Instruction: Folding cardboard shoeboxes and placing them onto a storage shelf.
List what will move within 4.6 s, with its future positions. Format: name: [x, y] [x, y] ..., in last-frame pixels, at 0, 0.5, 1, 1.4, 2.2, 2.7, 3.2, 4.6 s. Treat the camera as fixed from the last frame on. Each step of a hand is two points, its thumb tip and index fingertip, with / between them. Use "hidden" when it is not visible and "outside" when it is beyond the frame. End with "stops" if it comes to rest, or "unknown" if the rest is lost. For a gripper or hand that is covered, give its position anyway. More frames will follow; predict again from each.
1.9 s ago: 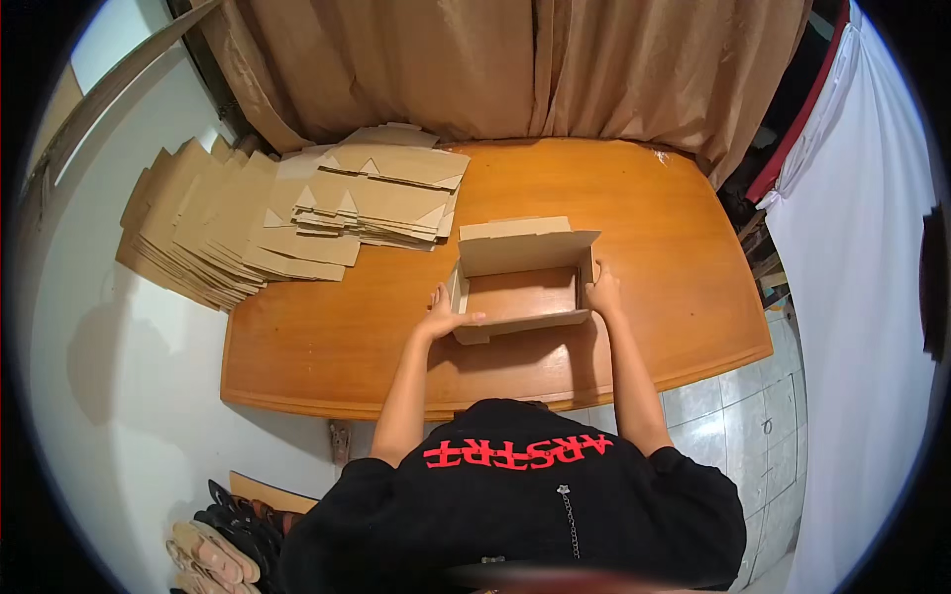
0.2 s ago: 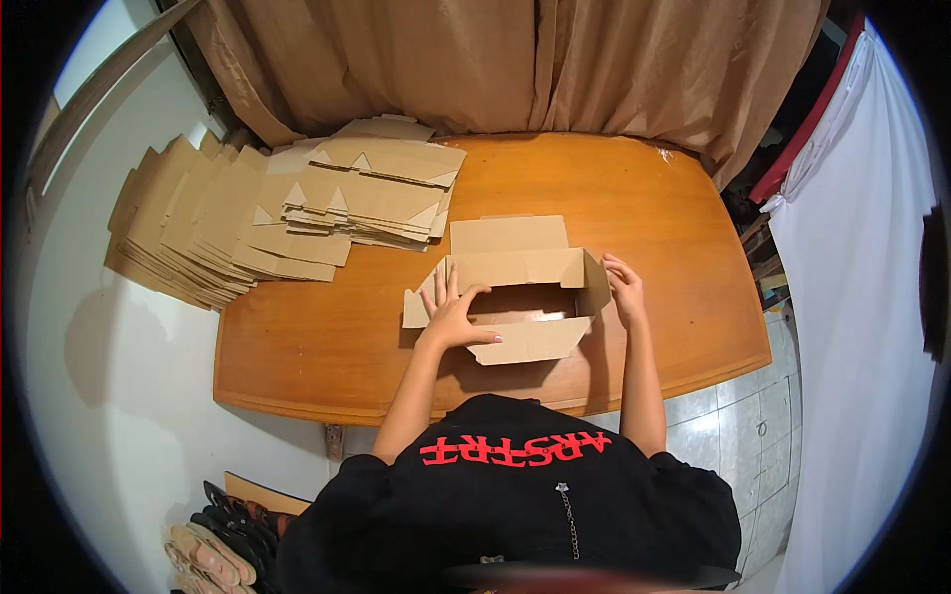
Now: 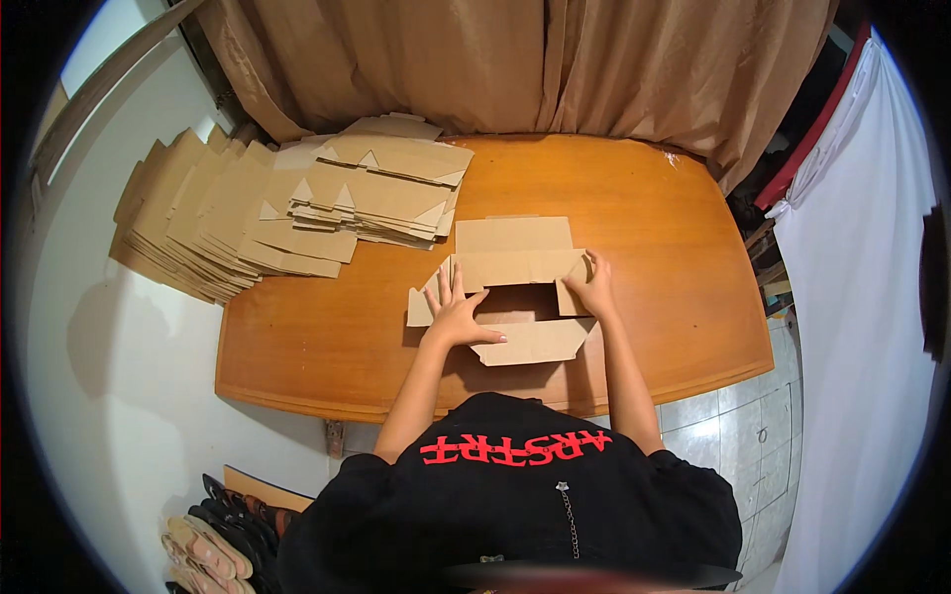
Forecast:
brown cardboard shoebox: [519, 294] [515, 291] [516, 289] [516, 289] [516, 282] [516, 282] [521, 255] [484, 271]
left hand: [502, 346]/[486, 293] [484, 319]/[463, 286] [487, 310]/[473, 278] [500, 334]/[485, 300] [482, 292]/[466, 270] [474, 293]/[443, 280] [475, 282]/[443, 243] [430, 274]/[401, 258]
right hand: [565, 279]/[588, 251] [555, 289]/[585, 253] [552, 286]/[585, 253] [551, 287]/[586, 253] [559, 277]/[586, 252] [557, 282]/[591, 254] [575, 257]/[610, 243] [536, 283]/[560, 256]

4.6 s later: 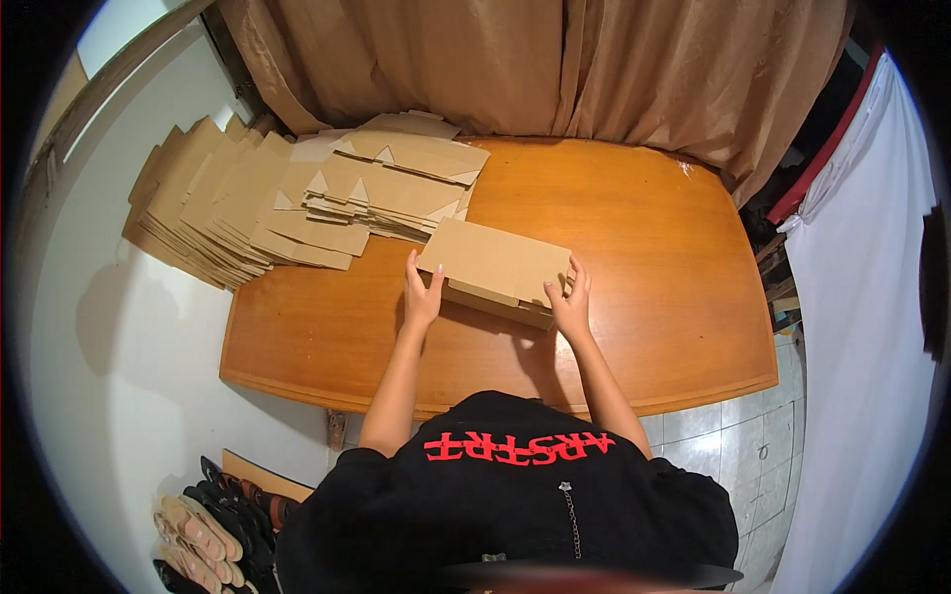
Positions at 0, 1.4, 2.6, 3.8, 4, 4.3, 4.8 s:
brown cardboard shoebox: [496, 270] [469, 291] outside [132, 13] [127, 19] [135, 31] hidden
left hand: [442, 270]/[415, 252] [423, 286]/[402, 261] [187, 57]/[134, 52] [155, 72]/[107, 65] [156, 72]/[107, 67] [208, 73]/[171, 64] [406, 194]/[399, 187]
right hand: [547, 285]/[573, 260] [530, 311]/[544, 285] outside [141, 17]/outside [135, 23]/outside [190, 14]/outside [400, 142]/[416, 132]

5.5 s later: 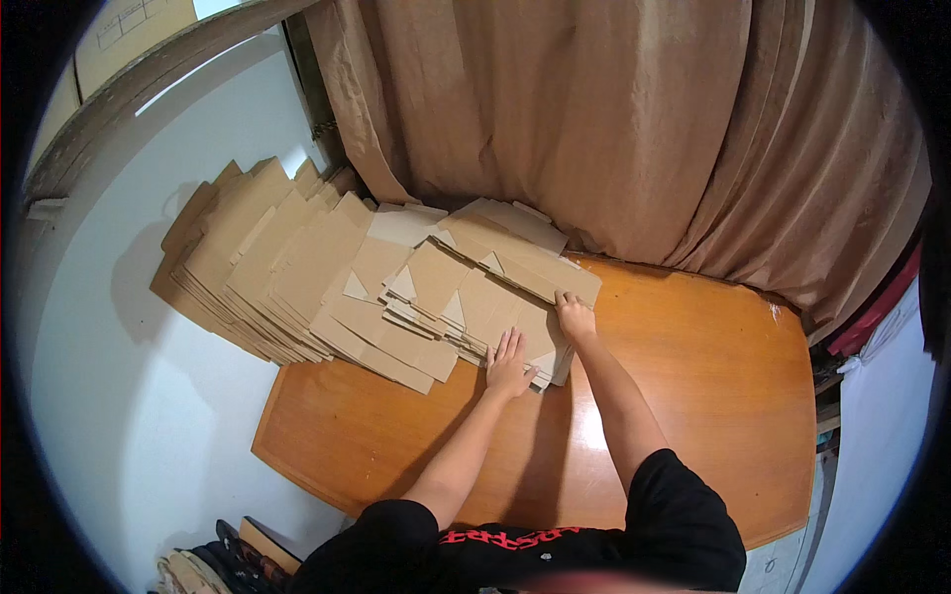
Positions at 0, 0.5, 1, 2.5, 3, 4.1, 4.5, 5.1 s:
brown cardboard shoebox: [519, 260] [512, 304] [514, 340] [662, 435] [649, 450] [627, 457] [619, 462] [616, 462]
right hand: [559, 309]/[560, 298] [543, 368]/[542, 353] [517, 404]/[533, 374] [681, 432]/[721, 421] [714, 448]/[709, 448] [700, 462]/[721, 450] [680, 456]/[706, 428] [681, 467]/[687, 440]

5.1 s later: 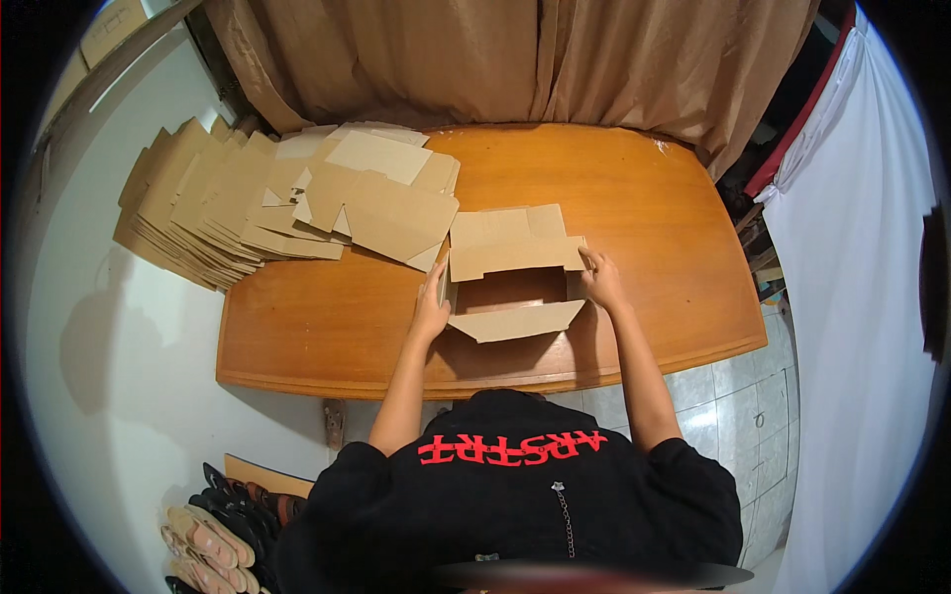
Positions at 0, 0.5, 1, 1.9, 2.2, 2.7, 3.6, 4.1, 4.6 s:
left hand: [448, 302]/[445, 264] [496, 316]/[481, 269] [503, 326]/[490, 286] [500, 319]/[480, 283] [430, 294]/[403, 277] [493, 314]/[484, 287] [486, 349]/[487, 315] [480, 283]/[457, 258] [477, 283]/[446, 262]
right hand: [587, 276]/[583, 249] [584, 283]/[583, 259] [612, 261]/[605, 259] [547, 284]/[580, 243] [542, 281]/[579, 238] [540, 280]/[574, 239] [547, 264]/[577, 241] [546, 275]/[577, 240] [546, 274]/[578, 239]

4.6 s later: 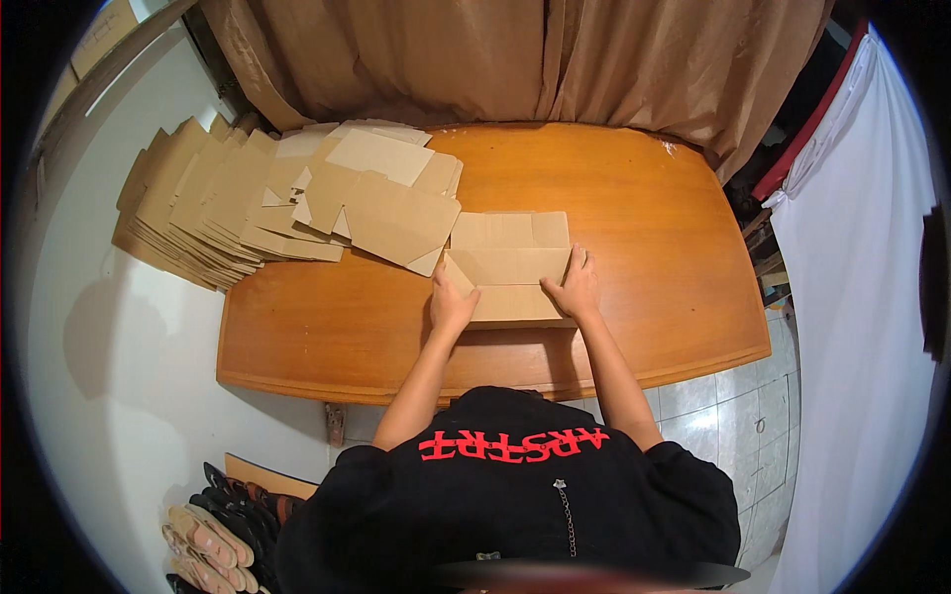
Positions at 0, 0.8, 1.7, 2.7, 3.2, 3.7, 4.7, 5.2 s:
brown cardboard shoebox: [510, 275] [491, 225] [507, 273] [505, 266] [506, 262] [507, 256] [509, 255] [492, 281]
left hand: [476, 290]/[445, 267] [495, 284]/[459, 231] [466, 306]/[437, 286] [464, 284]/[438, 268] [468, 280]/[439, 262] [471, 275]/[443, 255] [468, 277]/[441, 262] [488, 310]/[456, 308]
right hand: [547, 281]/[581, 245] [570, 252]/[591, 240] [570, 266]/[576, 258] [539, 293]/[555, 271] [538, 290]/[554, 270] [538, 282]/[554, 263] [566, 251]/[580, 230] [555, 289]/[555, 279]

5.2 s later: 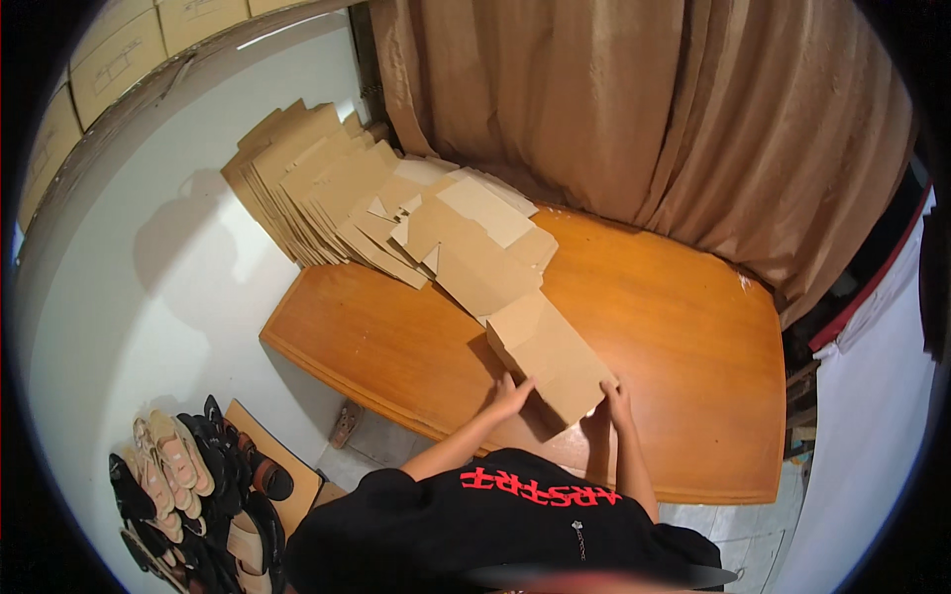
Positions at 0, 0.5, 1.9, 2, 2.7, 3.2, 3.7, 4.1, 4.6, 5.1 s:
brown cardboard shoebox: [548, 358] [563, 305] outside outside outside hidden hidden hidden hidden hidden
brown cardboard shoebox blank: [478, 245] [478, 245] [478, 245] [478, 245] [478, 245] [478, 245] [478, 245] [480, 259] [481, 250] [588, 302]
left hand: [535, 381]/[507, 370] [555, 394]/[521, 337] outside outside outside [344, 36]/[335, 10] [457, 277]/[442, 286] [466, 301]/[462, 306] [474, 299]/[469, 283] [504, 321]/[522, 312]
right hand: [601, 384]/[604, 375] [603, 379]/[608, 355] outside outside outside outside [520, 259]/[534, 261] [526, 300]/[527, 300] [531, 328]/[529, 328] [664, 326]/[673, 317]

